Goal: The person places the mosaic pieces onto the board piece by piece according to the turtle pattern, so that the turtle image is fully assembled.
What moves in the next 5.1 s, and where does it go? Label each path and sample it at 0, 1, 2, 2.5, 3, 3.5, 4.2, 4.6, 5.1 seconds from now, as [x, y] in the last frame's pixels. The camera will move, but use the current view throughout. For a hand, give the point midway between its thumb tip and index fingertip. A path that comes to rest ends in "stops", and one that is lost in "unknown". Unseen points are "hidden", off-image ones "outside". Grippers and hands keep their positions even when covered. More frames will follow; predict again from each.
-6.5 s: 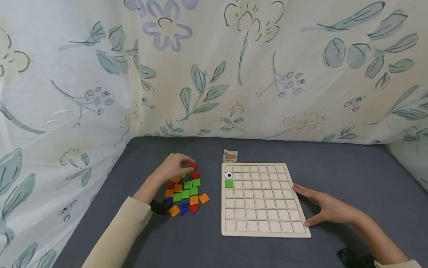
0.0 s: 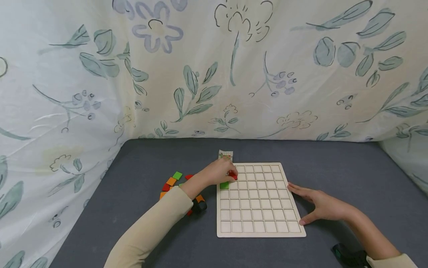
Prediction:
left hand: [238, 180] [238, 180] [231, 174] [210, 180] [193, 186] [195, 188] [198, 188] [196, 187] [198, 181]

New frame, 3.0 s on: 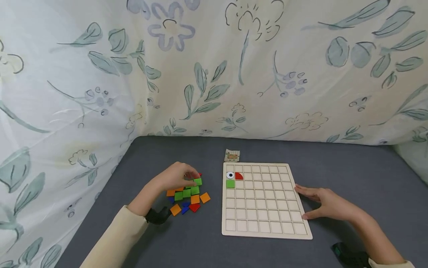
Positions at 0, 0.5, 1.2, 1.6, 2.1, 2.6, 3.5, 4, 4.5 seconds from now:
green square tile: [197, 182] [197, 182] [198, 182] [198, 181] [200, 175] [201, 176] [228, 176] [235, 177] [239, 182]
left hand: [199, 183] [201, 186] [204, 186] [203, 185] [204, 179] [206, 179] [234, 179] [241, 181] [246, 186]

